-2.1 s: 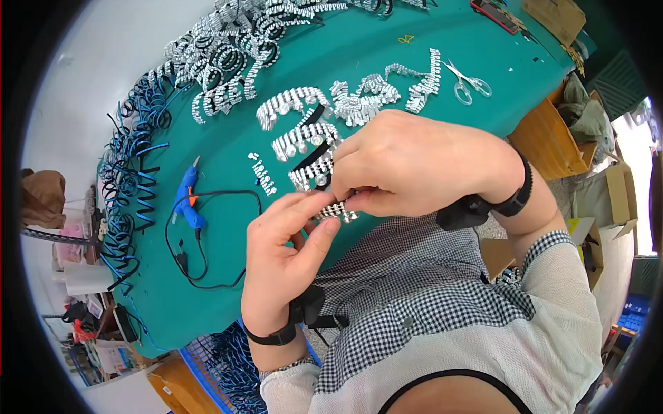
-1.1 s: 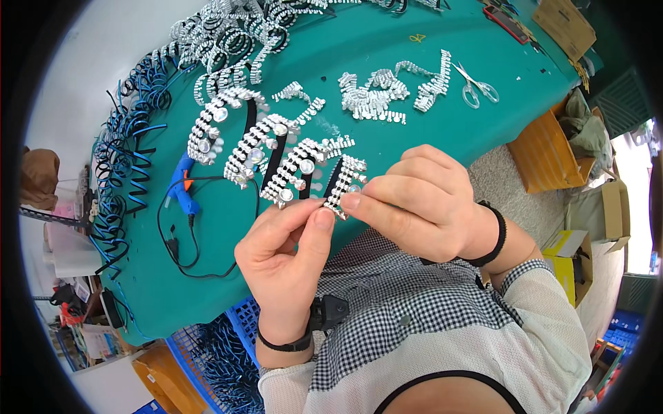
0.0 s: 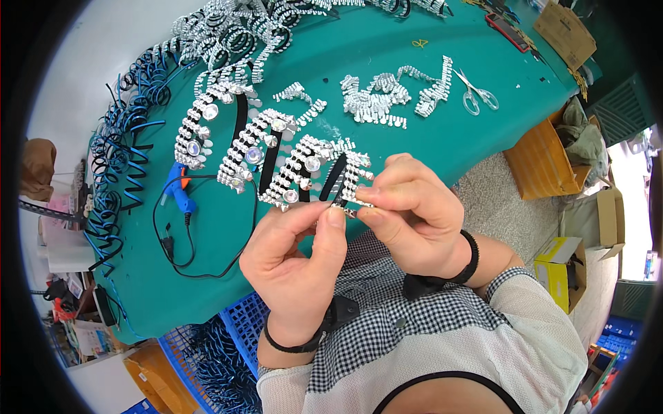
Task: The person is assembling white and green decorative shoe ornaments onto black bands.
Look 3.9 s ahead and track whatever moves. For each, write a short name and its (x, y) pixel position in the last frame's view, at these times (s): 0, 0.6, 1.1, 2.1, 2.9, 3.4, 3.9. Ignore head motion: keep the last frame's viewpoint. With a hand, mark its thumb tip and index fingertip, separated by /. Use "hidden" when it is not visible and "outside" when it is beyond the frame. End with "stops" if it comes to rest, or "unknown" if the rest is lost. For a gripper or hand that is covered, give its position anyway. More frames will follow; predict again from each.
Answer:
rhinestone-decorated spiral band: (269, 153) (271, 152) (283, 151) (274, 150) (277, 149) (270, 154) (273, 160)
left hand: (336, 215)/(326, 204) (337, 221)/(329, 207) (337, 221)/(329, 208) (334, 220)/(328, 207) (327, 218)/(326, 205) (292, 208)/(299, 208) (304, 237)/(297, 231)
right hand: (362, 216)/(363, 199) (372, 211)/(378, 193) (412, 157)/(403, 141) (356, 227)/(357, 210) (358, 221)/(349, 208) (384, 216)/(370, 211) (363, 192)/(344, 184)

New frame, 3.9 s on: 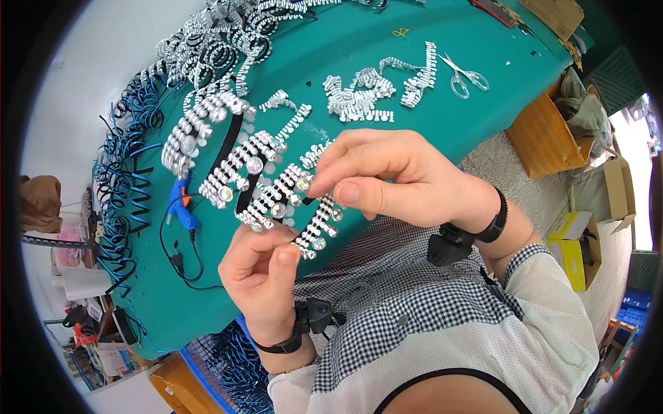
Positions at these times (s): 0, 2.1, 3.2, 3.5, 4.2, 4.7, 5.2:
rhinestone-decorated spiral band: (252, 176) (254, 195) (228, 147) (197, 94) (197, 112) (169, 88) (187, 43)
left hand: (290, 246)/(286, 239) (264, 261)/(275, 270) (200, 198)/(232, 174) (213, 188)/(230, 170) (220, 192)/(228, 180) (207, 195)/(228, 174) (221, 182)/(238, 170)
right hand: (340, 198)/(323, 191) (358, 210)/(342, 197) (288, 159)/(280, 165) (235, 99)/(232, 107) (189, 164)/(203, 159) (187, 143)/(192, 128) (209, 38)/(216, 16)

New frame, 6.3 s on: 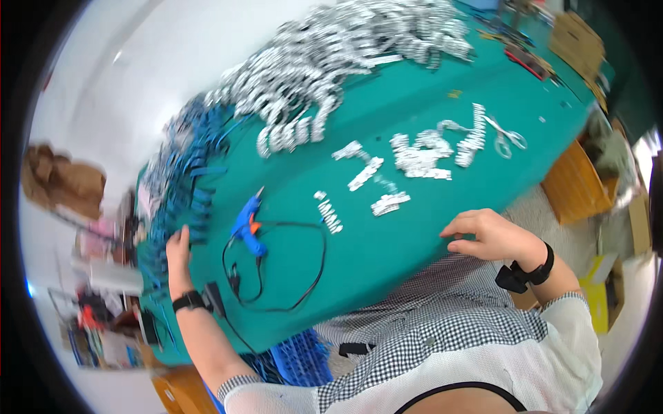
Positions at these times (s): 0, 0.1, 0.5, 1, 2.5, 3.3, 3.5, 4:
black spiral band: (202, 207) (202, 207) (182, 217) (400, 225) (439, 283) (411, 258) (408, 257) (413, 249)
blue tape backing strip: hidden hidden hidden (379, 218) (453, 271) (422, 275) (419, 271) (419, 311)
left hand: (182, 233)/(182, 240) (187, 234)/(187, 245) (155, 231)/(161, 235) (339, 280)/(340, 278) (432, 277)/(437, 261) (412, 265)/(410, 259) (412, 264)/(409, 260) (409, 258)/(411, 258)
right hand: (453, 250)/(446, 237) (465, 253)/(457, 241) (466, 257)/(456, 243) (442, 202)/(422, 177) (475, 281)/(462, 282) (428, 258)/(426, 253) (425, 254)/(424, 248) (428, 257)/(420, 246)

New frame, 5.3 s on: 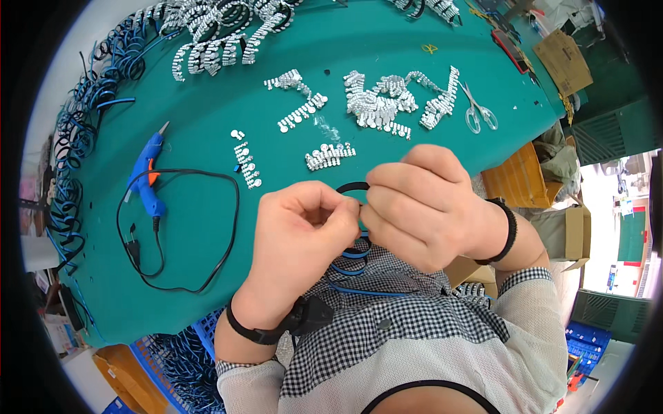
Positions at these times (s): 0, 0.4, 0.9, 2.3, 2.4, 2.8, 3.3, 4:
black spiral band: (352, 233) (346, 219) (407, 215) (514, 92) (529, 69) (534, 99) (564, 92) (462, 237)
blue tape backing strip: (350, 256) (403, 175) (402, 237) (419, 98) (373, 56) (305, 147) hidden hidden
left hand: (355, 207)/(357, 216) (293, 195)/(298, 203) (348, 198)/(352, 207) (305, 178)/(301, 175) (160, 184)/(158, 184) (125, 335)/(123, 331) (182, 339)/(176, 329) (369, 232)/(377, 219)
right hand: (380, 218)/(376, 209) (450, 179)/(453, 172) (440, 209)/(440, 177) (563, 91)/(550, 80) (569, 107)/(559, 101) (577, 113)/(570, 107) (591, 120)/(585, 112) (485, 231)/(485, 220)

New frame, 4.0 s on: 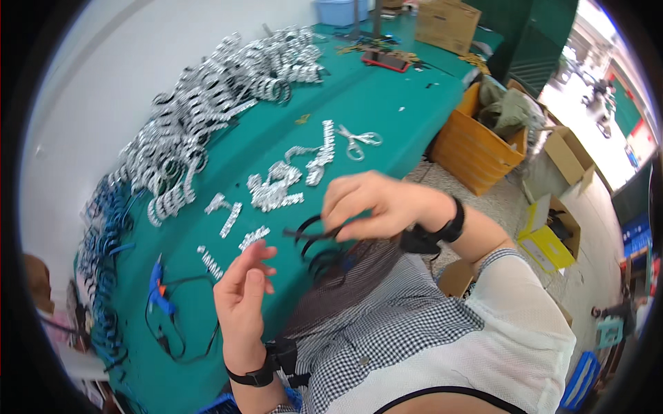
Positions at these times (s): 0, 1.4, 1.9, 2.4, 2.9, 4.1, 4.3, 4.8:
black spiral band: (323, 250) (270, 248) (270, 246) (262, 245) (257, 251) (256, 235) (252, 235) (273, 252)
long white rhinestone trim strip: (319, 161) (316, 169) (304, 154) (292, 158) (276, 193) (291, 225) (293, 226) (313, 182)
left hand: (259, 272)/(263, 263) (225, 246)/(234, 246) (224, 238)/(233, 237) (214, 237)/(223, 234) (210, 241)/(219, 239) (239, 240)/(247, 231) (238, 238)/(247, 229) (217, 245)/(231, 244)
right hand: (348, 236)/(337, 229) (295, 153)/(285, 146) (289, 117)/(287, 121) (266, 106)/(261, 114) (229, 189)/(229, 185) (254, 239)/(244, 233) (257, 238)/(247, 233) (235, 248)/(235, 243)

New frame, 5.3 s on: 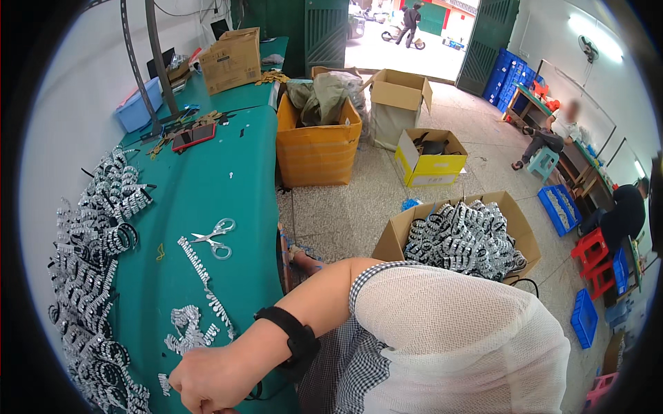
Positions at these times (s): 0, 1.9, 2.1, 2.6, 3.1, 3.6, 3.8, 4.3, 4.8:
black spiral band: (264, 389) (215, 400) (215, 399) (232, 400) (246, 400) (259, 410) (253, 409) (233, 404) (239, 413)
long white rhinestone trim strip: (217, 307) (214, 379) (218, 377) (211, 318) (223, 311) (224, 310) (232, 309) (257, 375) (263, 413)
left hand: outside/(213, 410) (223, 405)/(212, 395) (223, 405)/(213, 397) (209, 413)/(209, 407) outside/(212, 411) outside outside outside outside
right hand: (207, 409)/(206, 413) (216, 398)/(207, 393) (219, 397)/(212, 392) (214, 409)/(205, 400) (221, 397)/(218, 389) (231, 412)/(223, 407) (228, 407)/(224, 404) (267, 399)/(243, 383) (276, 409)/(272, 401)

